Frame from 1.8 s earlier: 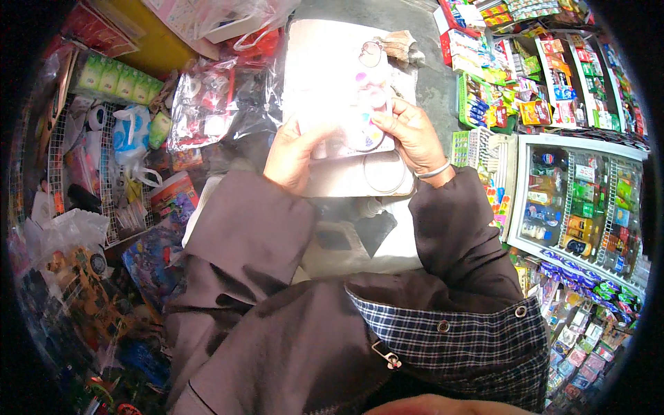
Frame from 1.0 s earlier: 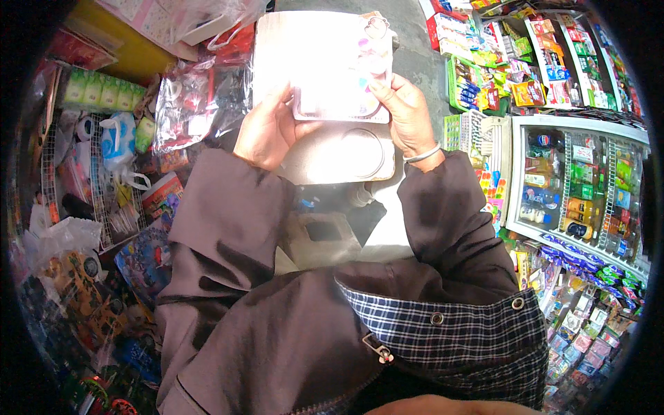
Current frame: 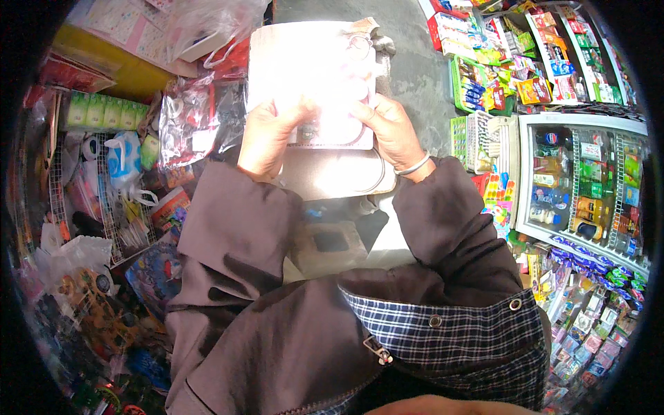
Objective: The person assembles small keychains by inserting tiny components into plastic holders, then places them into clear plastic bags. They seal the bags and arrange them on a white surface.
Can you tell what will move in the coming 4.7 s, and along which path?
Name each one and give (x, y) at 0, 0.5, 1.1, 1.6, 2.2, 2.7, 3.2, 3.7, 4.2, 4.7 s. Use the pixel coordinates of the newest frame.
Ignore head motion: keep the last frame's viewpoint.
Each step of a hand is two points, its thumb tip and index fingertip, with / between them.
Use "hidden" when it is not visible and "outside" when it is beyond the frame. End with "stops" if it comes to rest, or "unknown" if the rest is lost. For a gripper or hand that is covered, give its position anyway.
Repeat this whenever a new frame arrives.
pink toy makeup blister pack: (331, 91) (336, 86) (326, 85) (328, 82) (331, 79) (338, 79) (329, 92) (311, 104) (305, 109) (301, 109)
left hand: (307, 104)/(310, 94) (312, 113)/(313, 89) (315, 106)/(307, 85) (315, 104)/(306, 82) (274, 81)/(294, 77) (299, 102)/(299, 87) (292, 113)/(282, 95) (269, 125)/(259, 108) (270, 145)/(257, 120) (265, 147)/(250, 115)
right hand: (354, 105)/(341, 98) (354, 102)/(344, 95) (348, 105)/(339, 95) (347, 109)/(337, 99) (356, 100)/(343, 90) (362, 93)/(350, 94) (352, 105)/(343, 106) (348, 95)/(348, 96) (337, 97)/(344, 60) (314, 159)/(301, 106)

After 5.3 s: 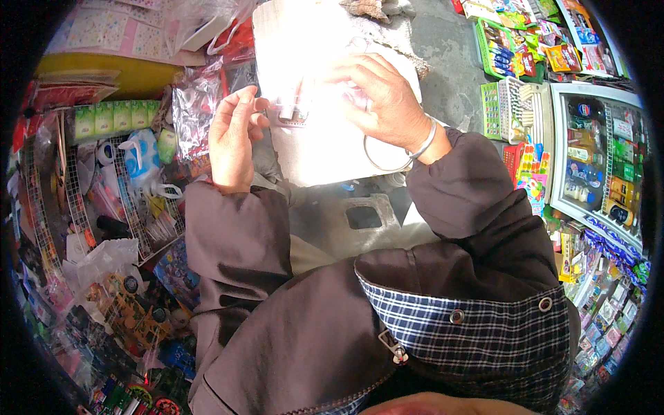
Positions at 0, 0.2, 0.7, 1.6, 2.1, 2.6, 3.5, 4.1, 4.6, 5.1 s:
pink toy makeup blister pack: (316, 88) (319, 86) (327, 84) (328, 84) (329, 81) (331, 81) (326, 82) (328, 82) (325, 96) (330, 88)
tiny white plastic piece: hidden hidden hidden hidden hidden hidden hidden (265, 84) (301, 133) hidden
left hand: (253, 99)/(252, 92) (291, 104)/(287, 98) (313, 87)/(301, 77) (312, 76)/(295, 59) (312, 75)/(294, 59) (311, 76)/(294, 51) (306, 75)/(292, 59) (277, 89)/(262, 82) (303, 138)/(302, 127) (305, 126)/(300, 87)
right hand: (343, 100)/(330, 78) (343, 83)/(341, 69) (342, 75)/(342, 61) (338, 78)/(337, 63) (339, 72)/(340, 59) (339, 72)/(342, 60) unknown

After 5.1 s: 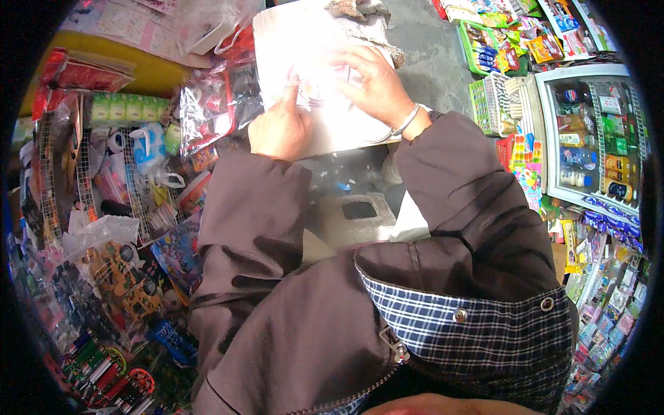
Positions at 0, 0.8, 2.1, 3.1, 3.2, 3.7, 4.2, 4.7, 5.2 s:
thin roll of clear tape: (378, 126) (378, 126) (378, 126) (368, 112) (369, 111) (367, 114) (373, 110) (374, 97) (359, 101)
tiny white plastic piece: hidden hidden (296, 108) (319, 110) (316, 113) hidden hidden hidden hidden
left hand: (298, 114)/(293, 81) (299, 103)/(297, 75) (291, 116)/(295, 107) (312, 107)/(323, 101) (311, 106)/(321, 103) (338, 125)/(347, 125) (360, 137)/(359, 137) (356, 116)/(355, 112) (357, 123)/(355, 118)
right hand: (337, 82)/(334, 65) (341, 78)/(340, 64) (342, 79)/(339, 65) (377, 99)/(366, 87) (386, 107)/(375, 95) (386, 135)/(381, 125) (388, 130)/(379, 117) (379, 102)/(378, 90) (378, 105)/(381, 100)

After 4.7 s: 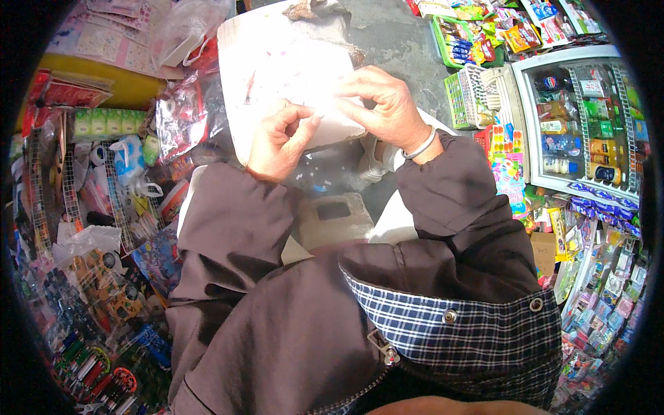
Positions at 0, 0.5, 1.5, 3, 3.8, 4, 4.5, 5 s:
thin roll of clear tape: (332, 102) (320, 106) (304, 108) (310, 96) (333, 119) stops
tiny white plastic piece: hidden hidden hidden (287, 96) (289, 91) (299, 97) (307, 102) (309, 103)
left hand: (316, 122)/(316, 118) (319, 129)/(318, 124) (299, 127)/(297, 127) (288, 99)/(288, 77) (285, 95)/(289, 87) (295, 99)/(297, 88) (304, 105)/(308, 94) (305, 108)/(309, 98)
right hand: (336, 107)/(334, 94) (337, 109)/(341, 104) (312, 124)/(317, 119) (315, 92)/(319, 60) (336, 79)/(336, 68) (315, 99)/(314, 101) (313, 103)/(317, 103) (319, 99)/(318, 100)

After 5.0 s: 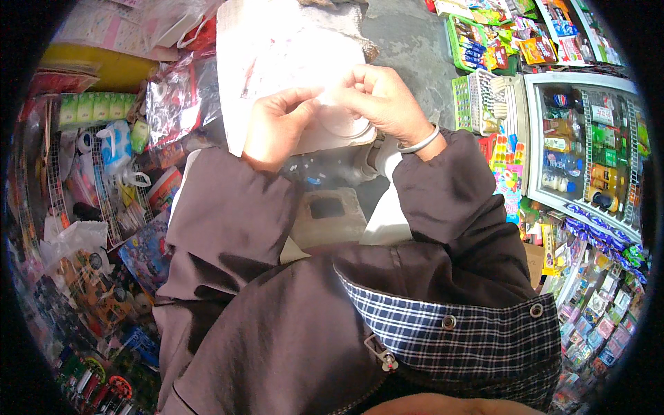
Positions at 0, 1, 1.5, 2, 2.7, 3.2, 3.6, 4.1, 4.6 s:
tiny white plastic piece: (322, 99) (321, 101) (319, 94) (319, 97) (326, 91) (319, 84) (323, 88) stops
left hand: (316, 104)/(320, 92) (320, 104)/(323, 92) (313, 96)/(316, 86) (317, 101)/(317, 93) (315, 101)/(317, 87) (318, 97)/(315, 70) (320, 101)/(322, 77) (318, 106)/(326, 87) (319, 101)/(324, 79)
right hand: (336, 97)/(334, 97) (327, 103)/(335, 100) (330, 100)/(326, 86) (325, 97)/(326, 97) (335, 78)/(327, 85) (333, 80)/(325, 87) (335, 87)/(328, 93) (335, 95)/(334, 103) (334, 88)/(331, 93)

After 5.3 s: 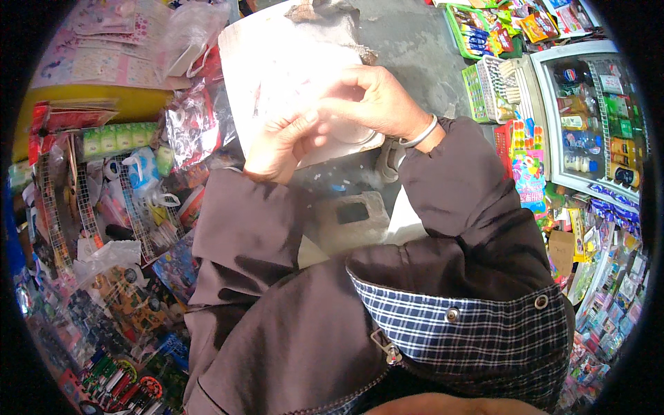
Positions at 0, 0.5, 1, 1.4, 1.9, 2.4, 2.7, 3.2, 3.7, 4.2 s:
tiny white plastic piece: (316, 110) (321, 103) (314, 100) (308, 98) (314, 99) stops
left hand: (310, 115)/(321, 107) (320, 113)/(315, 97) (316, 115)/(307, 96) (312, 112)/(304, 94) (315, 114)/(312, 98) (315, 116)/(316, 102) (316, 115)/(315, 99) (315, 115)/(317, 100) (316, 111)/(314, 94) (309, 108)/(312, 94)
right hand: (324, 104)/(323, 101) (323, 87)/(322, 91) (322, 88)/(314, 97) (319, 99)/(315, 92) (325, 104)/(320, 95) stops

